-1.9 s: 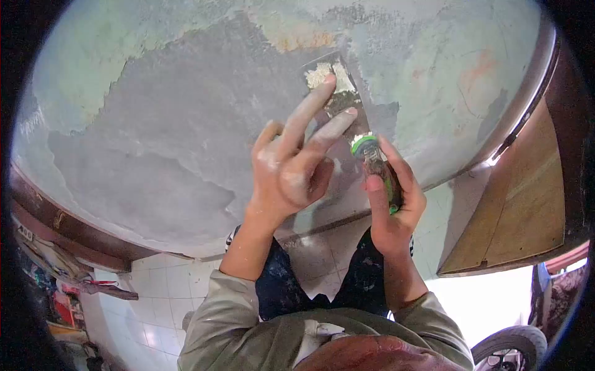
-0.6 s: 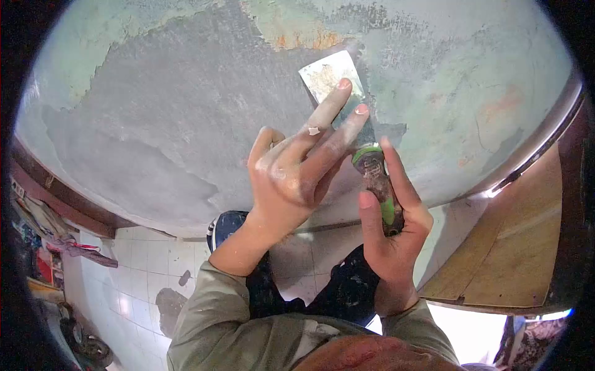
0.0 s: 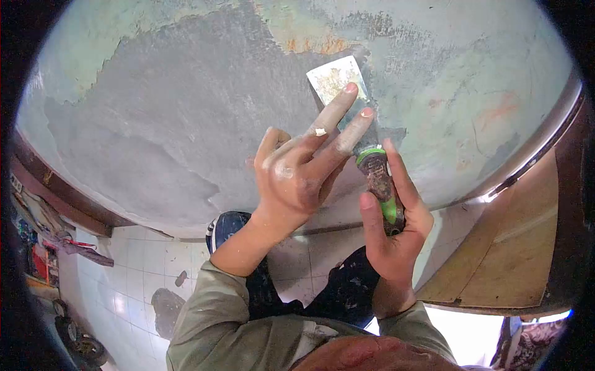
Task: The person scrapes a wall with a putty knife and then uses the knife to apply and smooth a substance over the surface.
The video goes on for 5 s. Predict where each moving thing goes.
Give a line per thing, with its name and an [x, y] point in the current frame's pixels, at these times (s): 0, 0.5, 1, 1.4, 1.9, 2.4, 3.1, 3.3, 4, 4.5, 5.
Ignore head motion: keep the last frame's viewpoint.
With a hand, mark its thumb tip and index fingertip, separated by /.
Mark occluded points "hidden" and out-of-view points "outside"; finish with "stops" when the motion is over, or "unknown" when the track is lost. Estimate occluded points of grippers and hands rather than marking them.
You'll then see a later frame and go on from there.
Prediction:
putty knife with green and black handle: [366, 142] [365, 142] [364, 141] [364, 141] [365, 143] [366, 145] [338, 151] [325, 132] [314, 148] [302, 145] [305, 158]
left hand: [338, 146]/[366, 116] [340, 143]/[367, 116] [342, 146]/[366, 115] [341, 145]/[365, 114] [339, 143]/[366, 116] [335, 146]/[369, 117] [332, 146]/[358, 114] [327, 135]/[352, 101] [329, 147]/[336, 131] [316, 147]/[321, 137] [326, 156]/[314, 152]
right hand: [364, 195]/[392, 143] [361, 198]/[391, 146] [359, 197]/[387, 146] [358, 198]/[388, 146] [363, 198]/[391, 149] [367, 186]/[387, 147] [336, 195]/[358, 152] [327, 184]/[350, 140] [309, 198]/[335, 151] [297, 197]/[325, 146] [298, 222]/[330, 170]

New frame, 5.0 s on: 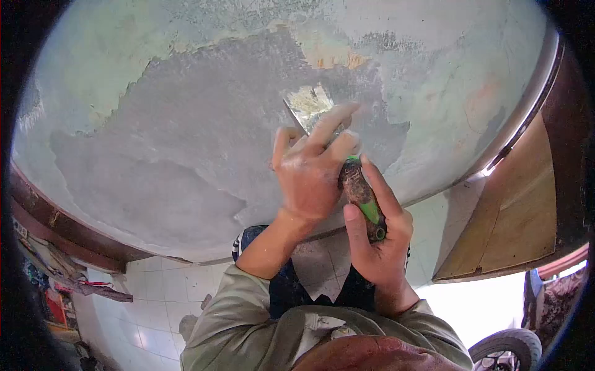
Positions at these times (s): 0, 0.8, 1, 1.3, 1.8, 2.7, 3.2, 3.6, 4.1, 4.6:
putty knife with green and black handle: [341, 156] [341, 154] [337, 147] [340, 147] [334, 142] [337, 141] [329, 121] [331, 137] [326, 123] [332, 135]
left hand: [357, 153]/[347, 150] [354, 150]/[344, 147] [353, 141]/[350, 136] [356, 145]/[348, 143] [351, 142]/[347, 135] [350, 133]/[353, 126] [344, 119]/[343, 117] [343, 123]/[337, 120] [338, 118]/[335, 115] [341, 117]/[340, 117]
right hand: [346, 211]/[365, 162] [340, 194]/[362, 149] [340, 188]/[363, 143] [337, 188]/[358, 143] [335, 180]/[350, 138] [346, 183]/[355, 143] [340, 165]/[347, 126] [337, 175]/[346, 132] [333, 167]/[341, 124] [341, 178]/[348, 132]

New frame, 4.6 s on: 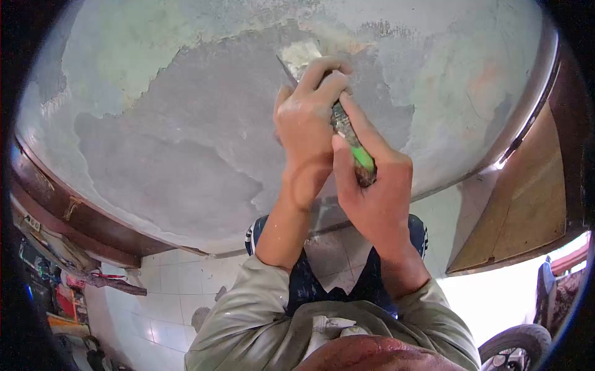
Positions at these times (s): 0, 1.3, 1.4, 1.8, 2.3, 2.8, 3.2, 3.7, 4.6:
putty knife with green and black handle: [334, 108] [334, 106] [338, 137] [357, 221] [356, 236] [376, 241] [381, 244] [387, 244] [380, 190]
scraper with brown wooden handle: [278, 136] [271, 142] [275, 171] [217, 233] [230, 288] [241, 317] [245, 314] [243, 290] hidden
left hand: [342, 94]/[341, 94] [341, 97]/[344, 88] [336, 136]/[343, 117] [270, 197]/[255, 176] [261, 246]/[251, 243] [269, 271]/[237, 255] [279, 272]/[246, 253] [300, 266]/[270, 229] [382, 177]/[373, 188]
right hand: [342, 142]/[347, 103] [337, 138]/[346, 96] [343, 170]/[352, 132] [368, 240]/[367, 224] [365, 250]/[369, 235] [384, 254]/[387, 241] [389, 258]/[393, 245] [393, 262]/[401, 247] [373, 211]/[384, 199]

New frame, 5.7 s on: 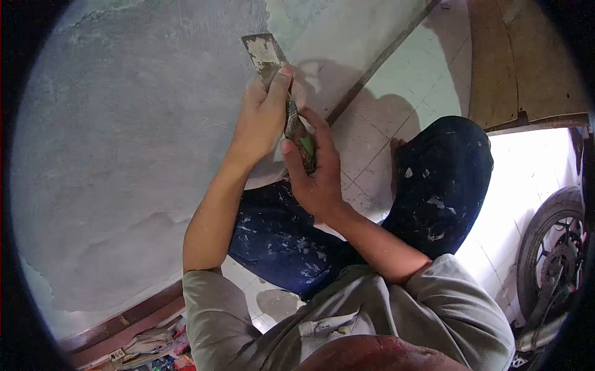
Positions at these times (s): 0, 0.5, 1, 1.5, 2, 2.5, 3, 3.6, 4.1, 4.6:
putty knife with green and black handle: [286, 102] [292, 81] [294, 91] [289, 93] [288, 95] [287, 92] [288, 81] [284, 80] [280, 71] [284, 60]
left hand: [289, 67]/[299, 100] [289, 43]/[304, 82] [293, 52]/[305, 81] [285, 52]/[301, 83] [289, 58]/[304, 85] [294, 53]/[302, 77] [285, 33]/[302, 63] [283, 32]/[300, 67] [272, 26]/[292, 62] [278, 15]/[292, 45]
right hand: [282, 143]/[303, 109] [292, 114]/[306, 95] [294, 125]/[304, 110] [289, 128]/[301, 110] [286, 131]/[297, 117] [283, 129]/[296, 117] [285, 118]/[299, 104] [282, 114]/[293, 98] [279, 109]/[295, 89] [282, 95]/[295, 83]

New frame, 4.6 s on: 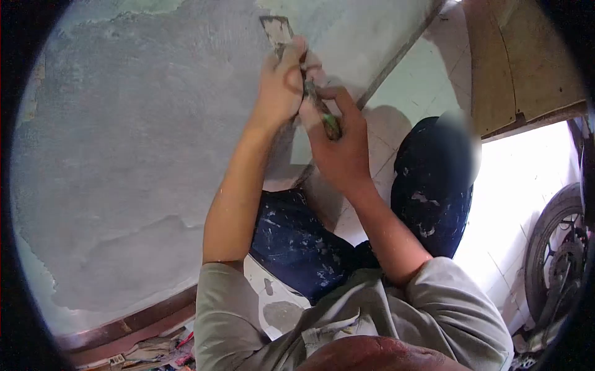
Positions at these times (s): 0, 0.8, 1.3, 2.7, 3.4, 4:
putty knife with green and black handle: [305, 80] [304, 80] [295, 61] [338, 120] [346, 150] [329, 112]
left hand: [300, 42]/[310, 66] [292, 38]/[297, 59] [275, 9]/[297, 29] [316, 184]/[309, 152] [343, 137]/[358, 130] [323, 98]/[354, 92]
right hand: [304, 109]/[314, 99] [300, 110]/[313, 94] [287, 87]/[299, 78] [358, 149]/[356, 120] [372, 163]/[348, 146] [342, 147]/[318, 120]

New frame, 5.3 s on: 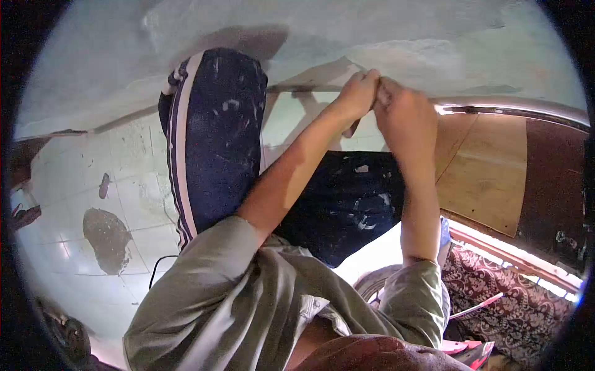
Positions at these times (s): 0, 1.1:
left hand: [374, 75]/[378, 92] [386, 74]/[382, 92]
right hand: [379, 103]/[382, 83] [388, 108]/[395, 88]

